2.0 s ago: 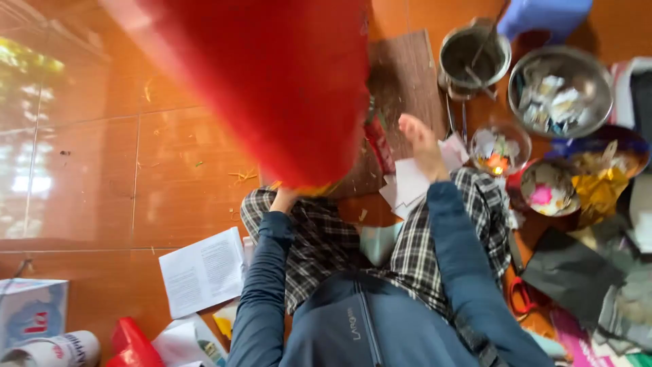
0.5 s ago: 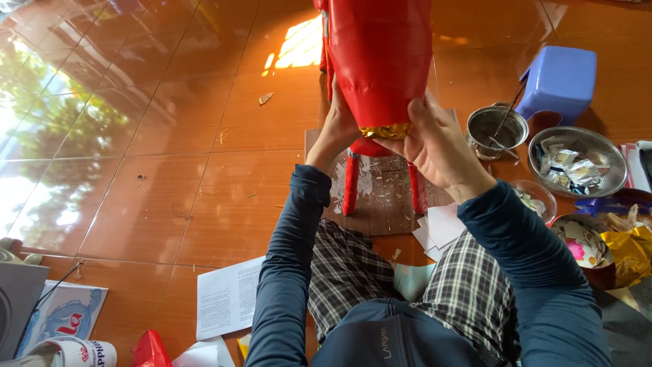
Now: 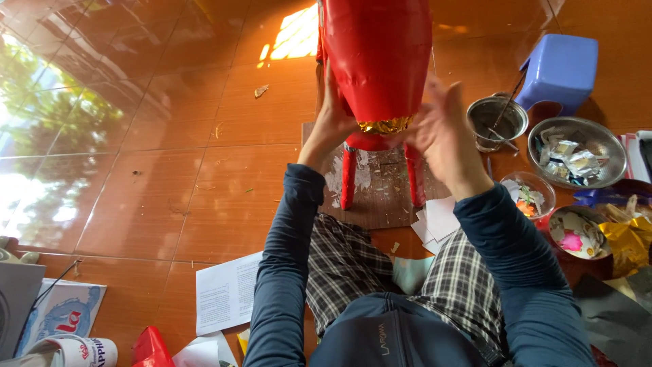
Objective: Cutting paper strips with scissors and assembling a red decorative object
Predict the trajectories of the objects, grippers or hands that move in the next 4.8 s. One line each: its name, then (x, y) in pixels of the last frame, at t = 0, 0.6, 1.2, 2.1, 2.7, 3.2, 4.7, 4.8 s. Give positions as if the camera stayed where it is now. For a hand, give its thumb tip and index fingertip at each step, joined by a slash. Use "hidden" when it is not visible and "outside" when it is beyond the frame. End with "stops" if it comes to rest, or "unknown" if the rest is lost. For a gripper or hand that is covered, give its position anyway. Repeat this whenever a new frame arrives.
red paper horse figure: (375, 71) (369, 86) (371, 88) (336, 103) (368, 92) (368, 92) (299, 77) (267, 78)
left hand: (376, 116)/(333, 56) (323, 53)/(325, 34) (325, 42)/(334, 28) (299, 109)/(313, 100) (306, 209)/(309, 211) (321, 217)/(324, 214) (285, 232)/(285, 228) (280, 247)/(282, 246)
right hand: (441, 89)/(401, 74) (382, 67)/(396, 33) (391, 91)/(391, 59) (367, 124)/(372, 92) (431, 212)/(433, 207) (431, 172)/(430, 153) (331, 119)/(333, 120) (300, 118)/(302, 120)

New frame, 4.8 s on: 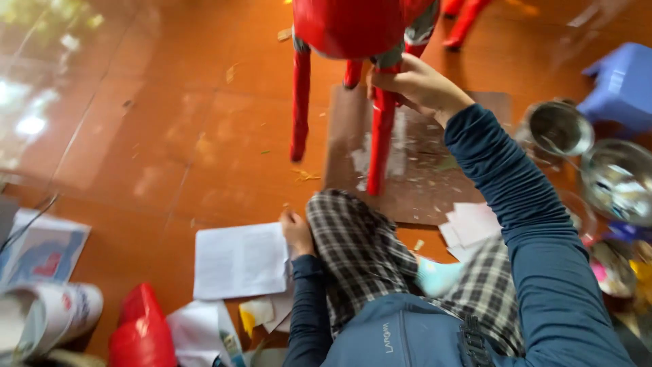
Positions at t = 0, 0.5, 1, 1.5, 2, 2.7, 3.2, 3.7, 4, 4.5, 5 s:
red paper horse figure: (357, 25) (247, 21) (211, 20) (219, 30) (219, 30) (219, 30) (219, 30) (184, 12) (193, 23) (187, 38) (196, 43)
left hand: (294, 211)/(295, 210) (309, 229)/(304, 222) (310, 225)/(304, 219) (310, 227)/(304, 221) (304, 224)/(300, 224) (276, 208)/(276, 202) (184, 127)/(171, 115) (178, 94)/(148, 75) (175, 97)/(147, 78) (171, 103)/(147, 83) (315, 213)/(311, 202)
right hand: (371, 83)/(370, 85) (225, 69)/(230, 67) (196, 68)/(202, 68) (225, 112)/(242, 85) (385, 203)/(382, 198) (399, 228)/(395, 222) (364, 162)/(362, 165) (292, 79)/(303, 57) (291, 72)/(294, 64) (295, 74)/(306, 68) (405, 192)/(400, 185)

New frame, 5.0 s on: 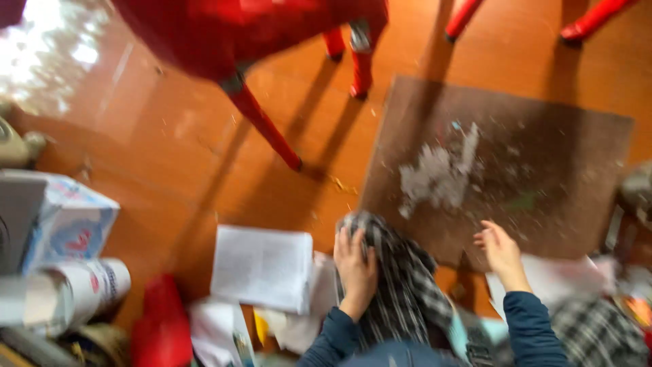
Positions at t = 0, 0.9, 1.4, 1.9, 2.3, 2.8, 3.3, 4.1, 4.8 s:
stack of red paper strips with white backs: (555, 280) (555, 280) (566, 248) (531, 264) (524, 234) (439, 255) (450, 272) (461, 267) (473, 274)
left hand: (368, 237)/(364, 224) (425, 230)/(416, 234) (426, 229)/(417, 233) (427, 234)/(420, 235) (434, 241)/(434, 238) (424, 220)/(425, 207) (438, 224)/(428, 214) (427, 211)/(424, 208) (432, 204)/(436, 211)
right hand: (477, 229)/(472, 216) (488, 236)/(501, 226) (495, 228)/(505, 223) (552, 234)/(545, 232) (509, 231)/(511, 220) (431, 269)/(434, 243) (440, 243)/(448, 241) (452, 231)/(448, 232) (438, 228)/(433, 219)

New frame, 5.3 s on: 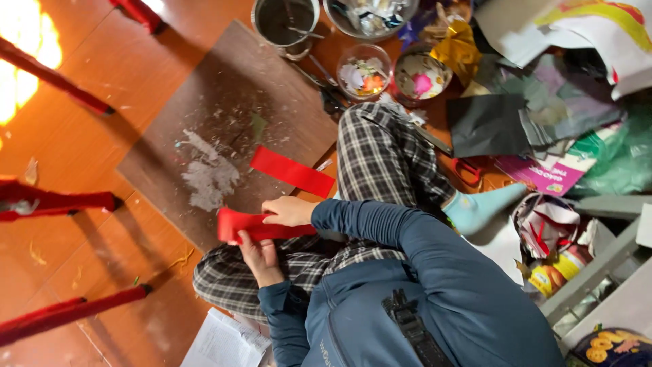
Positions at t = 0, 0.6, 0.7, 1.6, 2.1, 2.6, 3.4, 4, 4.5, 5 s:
stack of red paper strips with white backs: (260, 226) (432, 76) (471, 84) (467, 125) stops
single red paper strip: (292, 171) (292, 171) (292, 171) (276, 163) (279, 189) (282, 184) (285, 184) (282, 194) (284, 196) (286, 191)
red-handled scissors: (458, 163) (458, 163) (458, 163) (458, 163) (458, 163) (458, 163) hidden hidden (437, 134) (391, 187)
left hand: (243, 225)/(242, 220) (257, 224)/(260, 215) (260, 223)/(263, 215) (273, 206)/(274, 198) (286, 196)/(284, 193) (289, 196)/(290, 189) (299, 196)/(288, 188) (298, 211)/(289, 202) (300, 212)/(290, 203) (299, 206)/(288, 197)
right hand: (264, 219)/(271, 216) (426, 108)/(431, 102) (469, 112)/(475, 106) (292, 163)/(289, 154) (275, 188)/(268, 173) (327, 116)/(325, 96) (438, 129)/(443, 121) (450, 108)/(445, 112) (431, 141)/(437, 142) (345, 177)/(342, 157)

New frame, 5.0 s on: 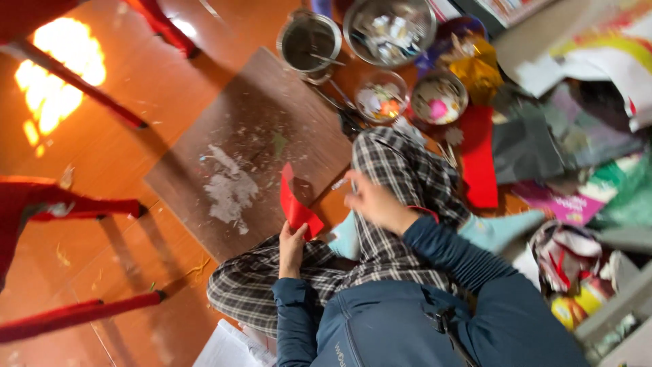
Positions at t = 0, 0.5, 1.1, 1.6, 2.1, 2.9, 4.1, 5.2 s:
single red paper strip: (296, 207) (300, 206) (271, 204) (237, 204) (269, 207) (265, 207) (266, 202) (260, 207)
red-handled scissors: (397, 207) (385, 225) (365, 210) (302, 239) (297, 240) stops
left hand: (307, 222)/(298, 213) (311, 218)/(304, 209) (273, 208)/(268, 202) (240, 211)/(229, 203) (268, 213)/(253, 204) (269, 212)/(248, 200) (277, 210)/(255, 195) (256, 201)/(237, 191)
right hand: (354, 196)/(351, 176) (389, 221)/(387, 220) (385, 220)/(376, 200) (320, 239)/(315, 237) (313, 251)/(307, 235) (310, 243)/(309, 236) stops

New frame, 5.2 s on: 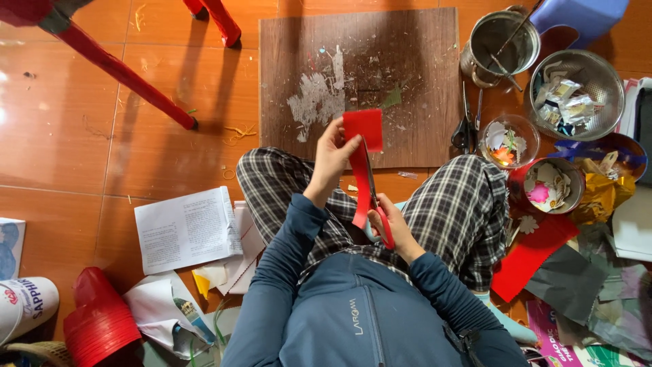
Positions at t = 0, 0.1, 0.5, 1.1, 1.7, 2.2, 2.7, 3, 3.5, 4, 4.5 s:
single red paper strip: (361, 148) (367, 156) (374, 167) (377, 176) (375, 176) (376, 181) (360, 174) (374, 175) (373, 182) (381, 186) (389, 192)
red-handled scissors: (375, 200) (377, 199) (381, 198) (384, 193) (378, 201) (382, 198) (386, 190) (408, 158) (395, 164) (405, 160) (437, 159)
left hand: (364, 140)/(354, 118) (371, 149)/(361, 126) (377, 156)/(369, 136) (383, 166)/(377, 143) (372, 161)/(379, 149) (384, 165)/(390, 162) (366, 163)/(366, 164) (380, 176)/(378, 177) (359, 157)/(366, 156) (393, 196)/(389, 187) (377, 220)/(376, 213)
right hand: (368, 209)/(366, 201) (368, 209)/(366, 201) (371, 204)/(369, 198) (374, 201)/(372, 193) (369, 206)/(370, 201) (370, 204)/(369, 195) (380, 198)/(373, 194) (381, 177)/(398, 155) (374, 192)/(387, 157) (380, 187)/(398, 149) (403, 177)/(424, 146)

